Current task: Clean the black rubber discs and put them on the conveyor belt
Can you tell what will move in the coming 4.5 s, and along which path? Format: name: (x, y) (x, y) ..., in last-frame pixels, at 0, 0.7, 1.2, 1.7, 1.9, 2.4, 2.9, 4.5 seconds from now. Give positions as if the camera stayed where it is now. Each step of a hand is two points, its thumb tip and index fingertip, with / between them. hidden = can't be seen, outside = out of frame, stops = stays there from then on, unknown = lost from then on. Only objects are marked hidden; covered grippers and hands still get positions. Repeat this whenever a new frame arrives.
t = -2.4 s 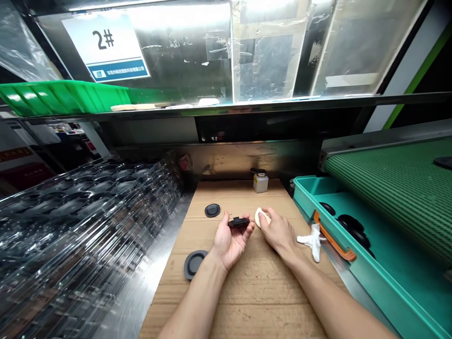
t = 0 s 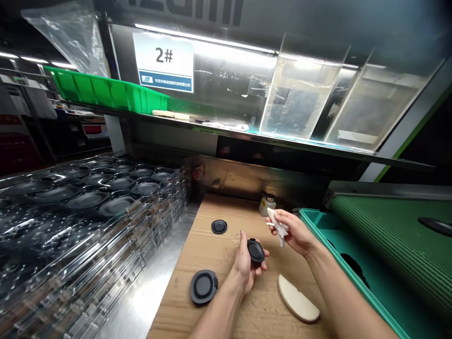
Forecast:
black rubber disc: (256, 251) (260, 257) (264, 263) (266, 264) (265, 261) (266, 264) (251, 250) hidden
small white cloth: (278, 226) (263, 247) (269, 251) (273, 251) (274, 250) (273, 251) (283, 243) (271, 253)
left hand: (242, 230)/(258, 243) (255, 238)/(266, 249) (258, 239)/(269, 256) (260, 241)/(269, 256) (260, 241)/(269, 256) (261, 242)/(270, 257) (246, 240)/(257, 246) unknown
right hand: (275, 215)/(270, 215) (267, 249)/(263, 250) (268, 250)/(268, 253) (269, 251)/(270, 256) (270, 251)/(272, 257) (270, 252)/(269, 255) (280, 240)/(280, 244) (267, 250)/(268, 254)

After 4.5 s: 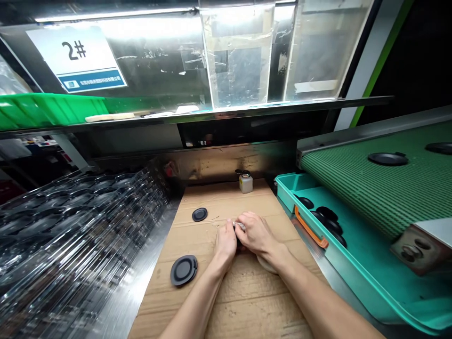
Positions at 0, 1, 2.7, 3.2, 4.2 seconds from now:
black rubber disc: (388, 158) (388, 158) (393, 146) (230, 223) (229, 220)
cream half-round sponge: (266, 264) (266, 264) (266, 264) (276, 261) (234, 209)
small white cloth: (239, 226) (262, 211) hidden (268, 218) (268, 218)
right hand: (239, 224)/(241, 227) (259, 210)/(260, 214) unknown

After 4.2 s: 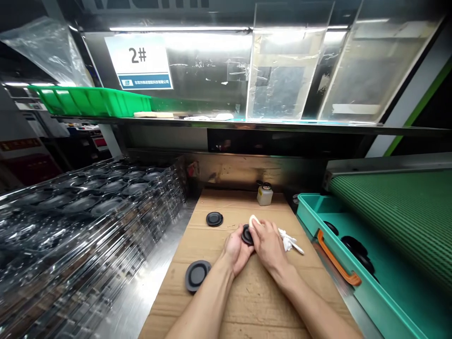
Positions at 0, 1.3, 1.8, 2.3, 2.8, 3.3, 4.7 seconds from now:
black rubber disc: (247, 234) (248, 236) (249, 235) (248, 235) (245, 229) (249, 237) (261, 252)
cream half-round sponge: (254, 223) (253, 227) (257, 227) (266, 233) (278, 251) stops
small white cloth: (288, 242) (288, 242) (288, 242) (284, 237) (280, 233) (268, 225) (266, 238)
left hand: (244, 226)/(251, 226) (247, 227)/(253, 226) (246, 227)/(252, 226) (243, 225)/(250, 226) (241, 218)/(246, 217) (246, 223)/(258, 231) (261, 233)/(269, 256)
right hand: (250, 238)/(247, 227) (256, 232)/(254, 226) (256, 233)/(254, 228) (268, 228)/(267, 226) (281, 232)/(283, 231) (273, 225)/(270, 227) (268, 241)/(269, 250)

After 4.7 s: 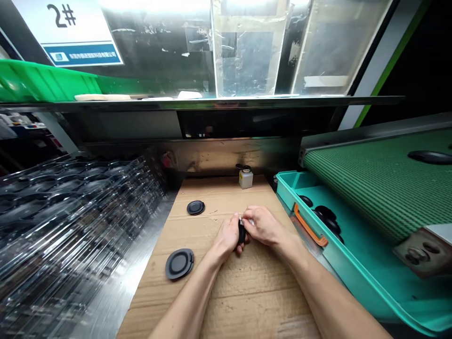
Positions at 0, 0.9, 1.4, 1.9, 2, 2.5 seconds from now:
black rubber disc: (241, 233) (223, 223) (233, 219) (237, 218) stops
small white cloth: (244, 219) (255, 217) (268, 209) stops
left hand: (238, 215)/(248, 235) (219, 215)/(231, 219) (229, 207)/(235, 210) (249, 226)/(228, 197) (252, 228)/(230, 198) (253, 228)/(233, 200)
right hand: (246, 222)/(248, 230) (252, 216)/(253, 218) (263, 206)/(265, 209) stops

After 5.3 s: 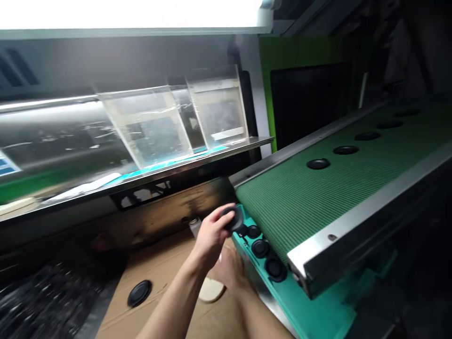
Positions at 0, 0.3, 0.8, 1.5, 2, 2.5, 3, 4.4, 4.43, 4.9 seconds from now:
black rubber disc: (234, 218) (156, 301) (149, 320) (152, 315) (156, 309) (152, 311) (157, 313) (144, 310) (143, 313) (141, 309)
cream half-round sponge: (211, 290) (201, 287) (170, 282) (167, 289) (188, 277) (158, 302) (155, 300) (147, 329) (151, 330) (151, 330)
small white cloth: hidden hidden (165, 315) (165, 315) (165, 315) (165, 315) (165, 315) (165, 315) (165, 315) (183, 284)
left hand: (233, 215)/(233, 207) (166, 286)/(170, 279) (167, 288)/(176, 281) (165, 285)/(174, 281) (162, 289)/(174, 282) (163, 289)/(172, 280) (168, 286)/(179, 278) (149, 288)/(157, 282) (148, 288)/(158, 284) (151, 289)/(166, 283)

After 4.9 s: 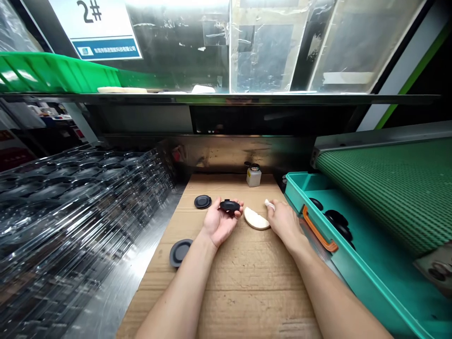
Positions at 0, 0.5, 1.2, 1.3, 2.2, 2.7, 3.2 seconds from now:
black rubber disc: (230, 205) (236, 212) (244, 228) (244, 227) (245, 228) (243, 226) (232, 216)
small white cloth: (270, 204) (254, 205) (256, 215) (256, 217) (254, 218) (254, 215) (268, 205)
left hand: (223, 199)/(235, 200) (227, 201)/(245, 210) (244, 207)/(252, 230) (244, 207)/(252, 229) (241, 209)/(251, 228) (240, 209)/(250, 225) (226, 208)/(242, 213)
right hand: (271, 207)/(272, 209) (252, 205)/(250, 203) (250, 219)/(250, 224) (249, 218)/(248, 221) (248, 218)/(248, 221) (248, 217)/(248, 221) (265, 202)/(264, 202)

